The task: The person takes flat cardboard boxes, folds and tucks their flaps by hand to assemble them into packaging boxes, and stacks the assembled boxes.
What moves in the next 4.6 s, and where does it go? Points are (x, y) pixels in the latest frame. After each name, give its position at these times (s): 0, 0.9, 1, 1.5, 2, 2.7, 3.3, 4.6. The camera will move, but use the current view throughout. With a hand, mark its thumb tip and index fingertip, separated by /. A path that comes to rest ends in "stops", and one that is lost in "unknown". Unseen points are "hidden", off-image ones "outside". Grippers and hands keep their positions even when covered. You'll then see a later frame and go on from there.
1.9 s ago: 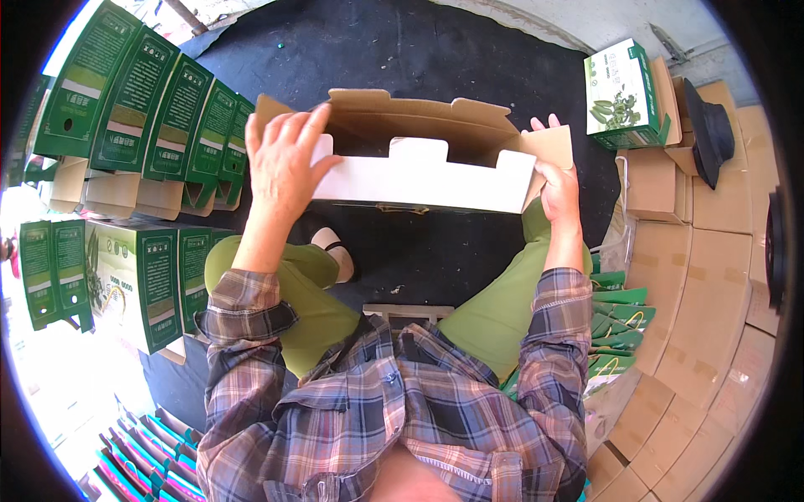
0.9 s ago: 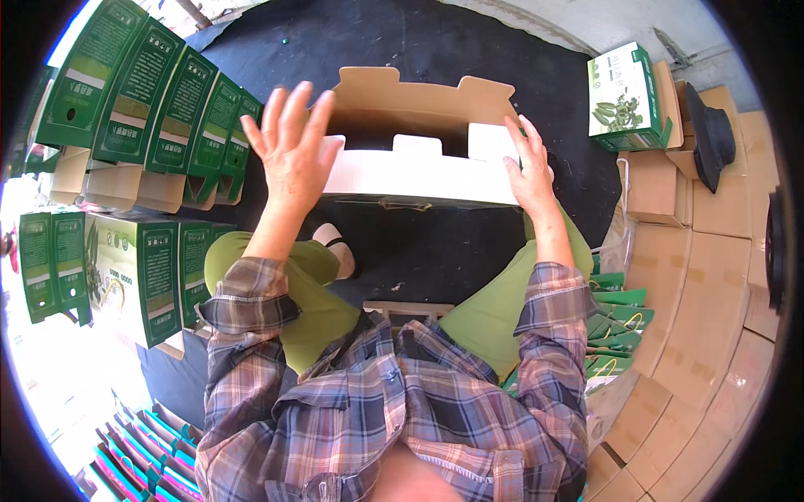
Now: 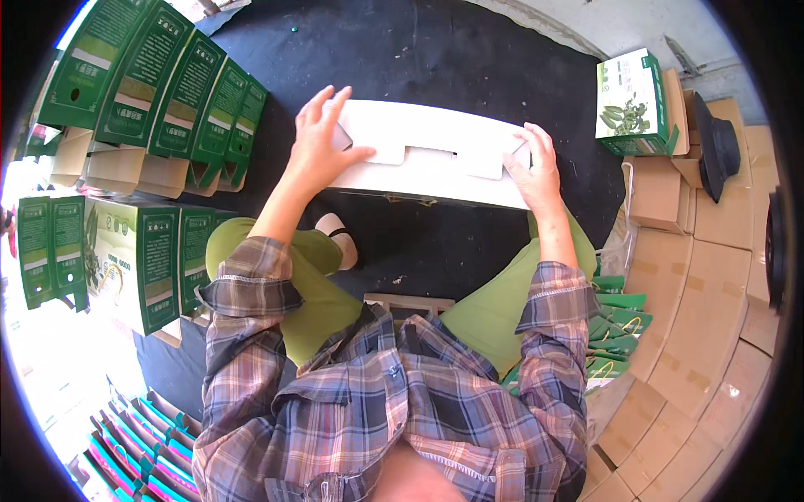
green and white radish gift box: (425, 153) (427, 163) (429, 170) (415, 216) (427, 140) (417, 149) stops
left hand: (364, 140)/(349, 90) (365, 148)/(355, 103) (359, 139)/(347, 108) (336, 158)/(325, 161) (305, 124)/(323, 132) (320, 124)/(316, 133) (331, 171)/(321, 121) (354, 173)/(361, 134)
right hand: (507, 156)/(517, 127) (491, 160)/(516, 129) (511, 150)/(529, 134) (502, 167)/(493, 186) (531, 159)/(519, 158) (533, 155)/(517, 168) (508, 186)/(515, 158) (483, 194)/(484, 149)

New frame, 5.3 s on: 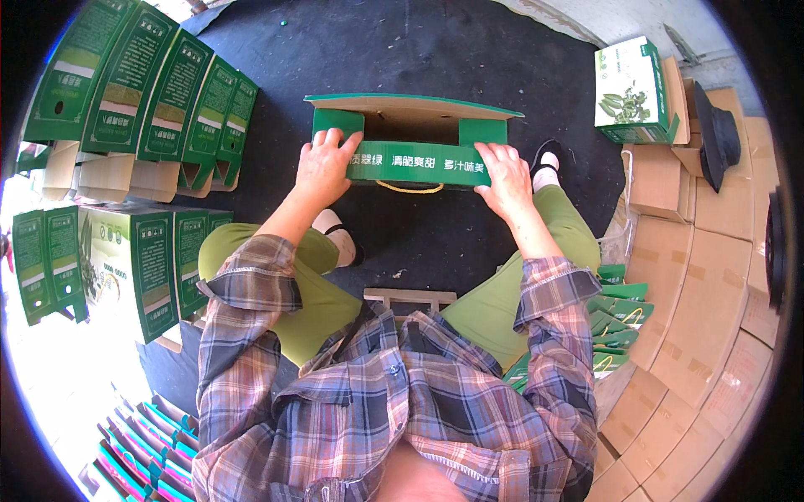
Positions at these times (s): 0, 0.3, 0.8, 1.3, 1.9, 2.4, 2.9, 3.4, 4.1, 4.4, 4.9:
green and white radish gift box: (412, 147) (412, 144) (414, 137) (391, 84) (41, 371) (94, 299) (103, 289) stops
green and white radish gift box: hidden hidden hidden hidden hidden hidden hidden (592, 394) (592, 394) (590, 397) (600, 415)
left hand: (344, 176)/(359, 131) (348, 160)/(364, 125) (374, 175)/(371, 128) (322, 166)/(279, 105) (73, 395)/(67, 371) (90, 341)/(99, 323) (84, 352)/(83, 357) (221, 161)/(216, 134) (344, 173)/(353, 151) (344, 169)/(352, 149) (351, 172)/(361, 152)
right hand: (482, 183)/(480, 142) (480, 183)/(478, 142) (508, 171)/(517, 138) (589, 188)/(597, 168) (588, 194)/(589, 179) (584, 191)/(583, 179) (577, 191)/(575, 180) (579, 261)/(578, 253) (526, 374)/(525, 366) (530, 373)/(531, 365) (573, 407)/(572, 403)

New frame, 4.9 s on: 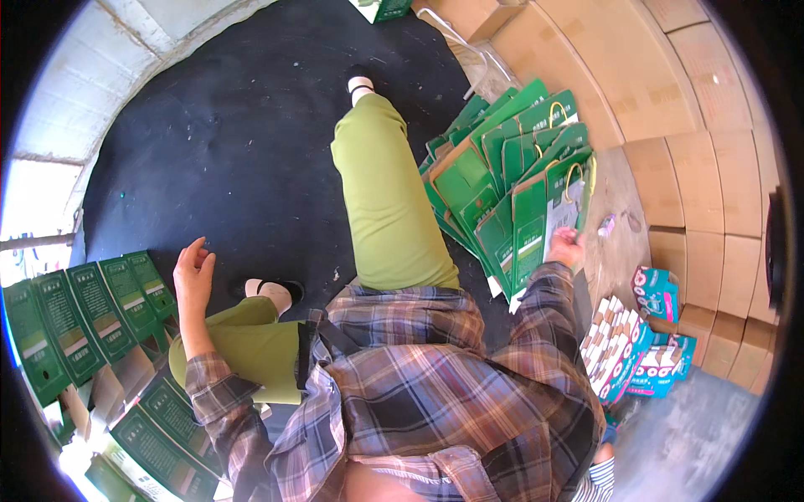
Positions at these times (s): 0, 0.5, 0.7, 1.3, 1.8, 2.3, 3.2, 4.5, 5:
green and white radish gift box: (580, 220) (563, 118) (444, 23) (181, 182) (194, 183) (208, 191) (213, 196) (215, 196) (214, 205)
left hand: (208, 253)/(202, 235) (201, 251)/(193, 232) (181, 247)/(174, 233) (108, 287)/(112, 284) (126, 260)/(125, 255) (139, 255)/(133, 250) (166, 246)/(146, 232) (145, 237)/(110, 233) (189, 245)/(182, 231)
right hand: (583, 231)/(577, 229) (563, 162)/(558, 158) (513, 102)/(505, 85) (311, 105)/(296, 104) (309, 74)/(319, 46) (299, 90)/(322, 47) (284, 80)/(276, 59) (278, 132)/(248, 103) (273, 136)/(244, 101)

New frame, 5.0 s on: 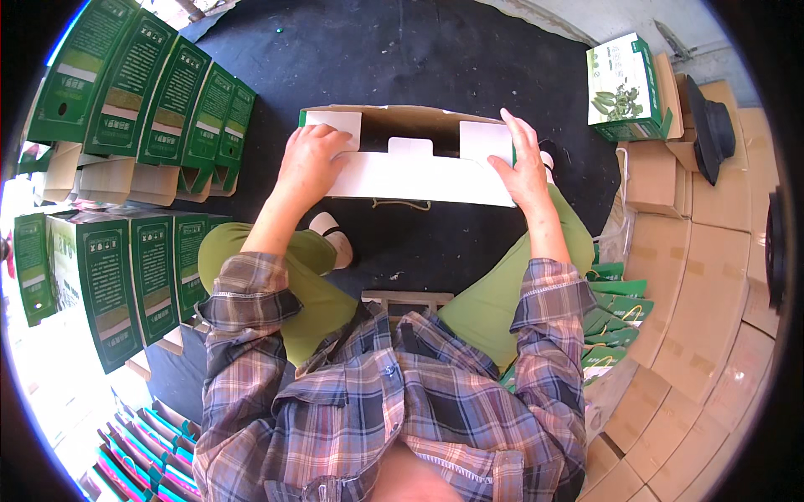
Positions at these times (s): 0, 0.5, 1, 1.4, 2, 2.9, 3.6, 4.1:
green and white radish gift box: (410, 156) (412, 164) (410, 168) (414, 197) (421, 147) (413, 163) stops
left hand: (341, 151)/(348, 134) (349, 156)/(333, 108) (350, 156)/(334, 115) (303, 125)/(308, 139) (297, 130)/(313, 134) (329, 155)/(321, 132) (337, 158)/(327, 132) (350, 186)/(351, 149)
right hand: (494, 154)/(507, 108) (506, 151)/(497, 130) (474, 163)/(492, 124) (530, 148)/(517, 156) (535, 149)/(521, 151) (506, 169)/(503, 152) (499, 162)/(496, 153) (478, 211)/(481, 164)

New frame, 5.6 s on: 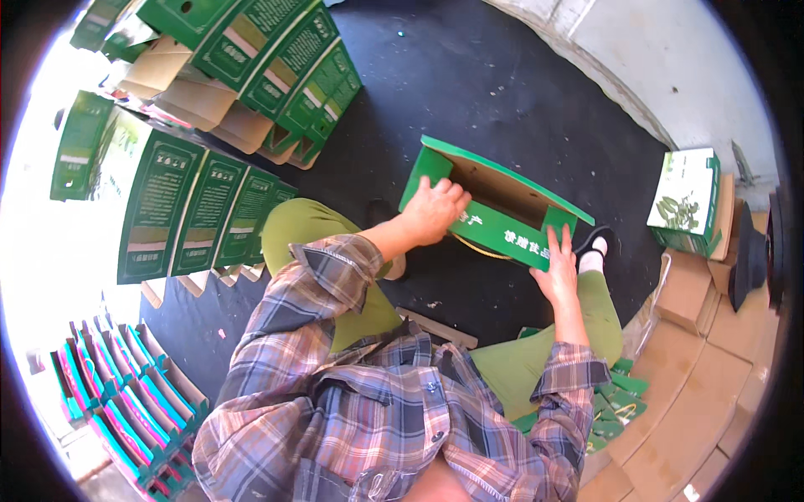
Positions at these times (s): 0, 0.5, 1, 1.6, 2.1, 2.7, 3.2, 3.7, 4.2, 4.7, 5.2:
green and white radish gift box: (492, 207) (506, 193) (276, 122) (78, 199) (92, 193) stops
green and white radish gift box: (598, 439) (598, 439) (598, 439) (598, 439) (598, 439) (598, 439) (598, 439) (558, 462) (556, 469) (561, 492) (656, 457)
left hand: (444, 223)/(466, 193) (466, 224)/(458, 173) (123, 217)/(139, 186) (73, 239)/(72, 227) (86, 239)/(78, 229) (150, 160)/(143, 144) (413, 233)/(428, 220) (408, 227)/(422, 214) (402, 219)/(415, 205) (405, 226)/(419, 210) (420, 217)/(432, 200)
right hand: (537, 268)/(552, 223) (599, 237)/(623, 219) (587, 237)/(594, 220) (570, 241)/(576, 225) (568, 247)/(576, 232) (630, 304)/(638, 295) (534, 423)/(530, 416) (514, 433)/(516, 423) (514, 444)/(518, 437) (540, 479)/(544, 474) (623, 423)/(623, 419)

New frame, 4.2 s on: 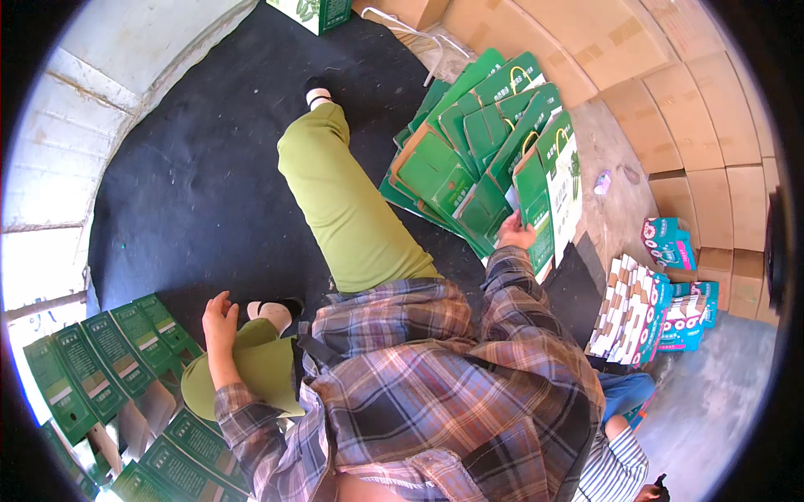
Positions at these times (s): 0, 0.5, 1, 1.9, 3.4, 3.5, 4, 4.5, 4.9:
green and white radish gift box: (549, 195) (582, 194) (482, 59) (101, 279) (172, 259) stops
left hand: (234, 303)/(227, 288) (240, 301)/(231, 285) (228, 292)/(218, 278) (137, 329)/(133, 323) (187, 306)/(173, 303) (189, 306)/(170, 304) (194, 291)/(170, 284) (205, 272)/(168, 257) (211, 276)/(173, 255)
right hand: (534, 220)/(527, 214) (584, 201)/(579, 195) (489, 102)/(486, 100) (251, 98)/(233, 90) (261, 127)/(242, 106) (261, 128)/(242, 108) (254, 125)/(236, 109) (250, 129)/(234, 113) (243, 132)/(232, 112)

